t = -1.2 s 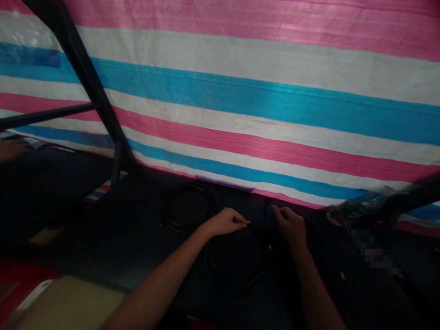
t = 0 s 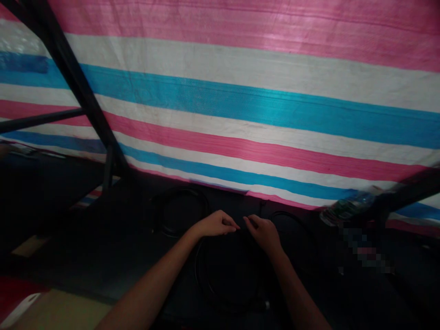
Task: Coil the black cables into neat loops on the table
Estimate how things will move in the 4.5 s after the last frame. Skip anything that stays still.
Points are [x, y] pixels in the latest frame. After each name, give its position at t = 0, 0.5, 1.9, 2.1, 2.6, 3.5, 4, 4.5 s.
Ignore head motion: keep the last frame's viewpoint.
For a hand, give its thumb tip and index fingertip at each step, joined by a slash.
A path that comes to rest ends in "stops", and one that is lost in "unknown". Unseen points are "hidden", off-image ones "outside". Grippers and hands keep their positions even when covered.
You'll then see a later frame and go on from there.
black cable with metal plugs: [228, 268] [231, 270] [226, 276] [229, 273] [226, 278] [227, 276] [227, 277] [229, 274]
right hand: [244, 219]/[246, 223] [260, 212]/[261, 218] [244, 218]/[245, 225] [255, 214]/[257, 221] [242, 220]/[242, 223] [247, 218]/[249, 223] [244, 220]/[246, 226] [265, 212]/[266, 220]

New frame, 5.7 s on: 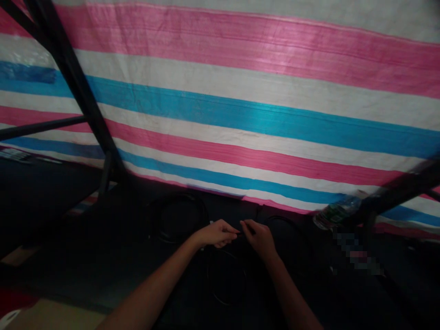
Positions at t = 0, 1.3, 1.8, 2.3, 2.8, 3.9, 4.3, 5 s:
black cable with metal plugs: [229, 268] [229, 265] [230, 264] [235, 263] [235, 269] [249, 230] [246, 241] [242, 239]
left hand: [240, 238]/[239, 240] [239, 234]/[242, 239] [240, 235]/[237, 240] [238, 231]/[240, 230] [237, 235]/[239, 234] [232, 232]/[237, 231] [235, 242]/[242, 241] [234, 240]/[238, 242]
right hand: [244, 222]/[243, 227] [248, 221]/[247, 226] [247, 220]/[247, 225] [253, 218]/[253, 222] [248, 222]/[248, 223] [263, 216]/[263, 219] [248, 222]/[249, 225] [245, 223]/[248, 229]

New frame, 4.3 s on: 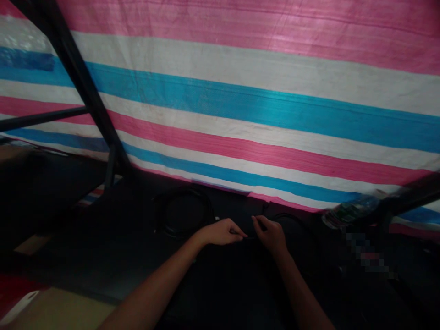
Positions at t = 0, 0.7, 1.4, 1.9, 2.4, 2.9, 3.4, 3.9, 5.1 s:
black cable with metal plugs: [252, 238] [248, 236] [239, 242] [208, 233] [194, 237] [209, 227] [203, 214] [244, 237] [237, 226]
left hand: [241, 239]/[248, 238] [240, 237]/[244, 239] [230, 242]/[231, 245] [184, 235]/[174, 248] [138, 224]/[136, 229] [141, 230]/[143, 231] [145, 219]/[147, 215] [236, 240]/[241, 230] [222, 210]/[216, 220]
right hand: [254, 219]/[255, 222] [251, 220]/[254, 226] [242, 225]/[248, 233] [231, 230]/[234, 238] [240, 239]/[245, 245] [271, 236]/[267, 237] [250, 236]/[254, 250] [248, 237]/[252, 250] [251, 242]/[251, 245]

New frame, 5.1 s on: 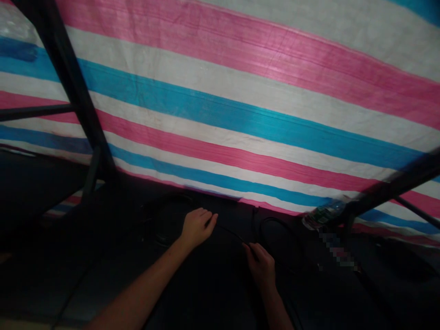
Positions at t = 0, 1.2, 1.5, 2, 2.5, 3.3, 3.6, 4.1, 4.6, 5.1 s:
black cable with metal plugs: [230, 232] [237, 248] [235, 243] [230, 235] [235, 246] [235, 240] [237, 245] [230, 239] [239, 249] [228, 236]
left hand: [216, 216]/[209, 226] [235, 244]/[228, 247] [233, 240]/[224, 245] [207, 209]/[198, 221] [234, 245]/[225, 250] [225, 232]/[216, 239] [234, 244]/[224, 250] [213, 218]/[204, 228] [238, 248]/[229, 252] [203, 206]/[195, 217]
right hand: [243, 247]/[243, 250] [241, 247]/[240, 258] [236, 247]/[235, 257] [254, 242]/[254, 254] [237, 247]/[237, 259] [245, 245]/[246, 257] [238, 246]/[239, 258] [249, 245]/[250, 256] [238, 249]/[238, 260] [251, 246]/[252, 258]

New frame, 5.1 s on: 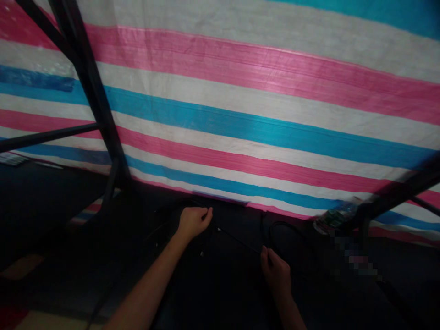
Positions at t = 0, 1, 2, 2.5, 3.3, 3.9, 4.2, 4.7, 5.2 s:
black cable with metal plugs: [237, 240] [248, 251] [246, 234] [259, 227] [250, 215] [241, 262] [244, 245] [245, 246] [248, 256]
left hand: [212, 210]/[205, 221] [238, 241]/[229, 247] [235, 232]/[229, 239] [236, 234]/[230, 234] [229, 221]/[227, 233] [242, 259]/[236, 262] [237, 246]/[233, 245] [233, 239]/[230, 241] [232, 234]/[230, 240]
right hand: [261, 250]/[262, 263] [258, 248]/[259, 258] [259, 242]/[257, 238] unknown

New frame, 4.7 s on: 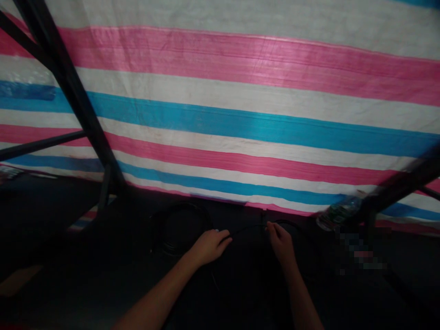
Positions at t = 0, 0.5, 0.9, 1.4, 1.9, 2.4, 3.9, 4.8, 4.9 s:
black cable with metal plugs: [244, 247] [248, 258] [247, 252] [245, 250] [238, 257] [237, 251] [229, 260] [243, 256] [242, 254]
left hand: [231, 241]/[229, 243] [230, 236]/[229, 242] [228, 227]/[230, 231] [226, 221]/[227, 230] [235, 235]/[231, 243] [223, 225]/[221, 235] [222, 219]/[218, 227] [226, 224]/[226, 230] [224, 220]/[223, 227]
right hand: [266, 223]/[266, 232] [210, 284]/[216, 278] [223, 267]/[229, 276] [233, 235]/[228, 230] [238, 231]/[236, 234] [276, 218]/[273, 220] [248, 227]/[248, 228] [276, 217]/[274, 227] [271, 218]/[270, 226]

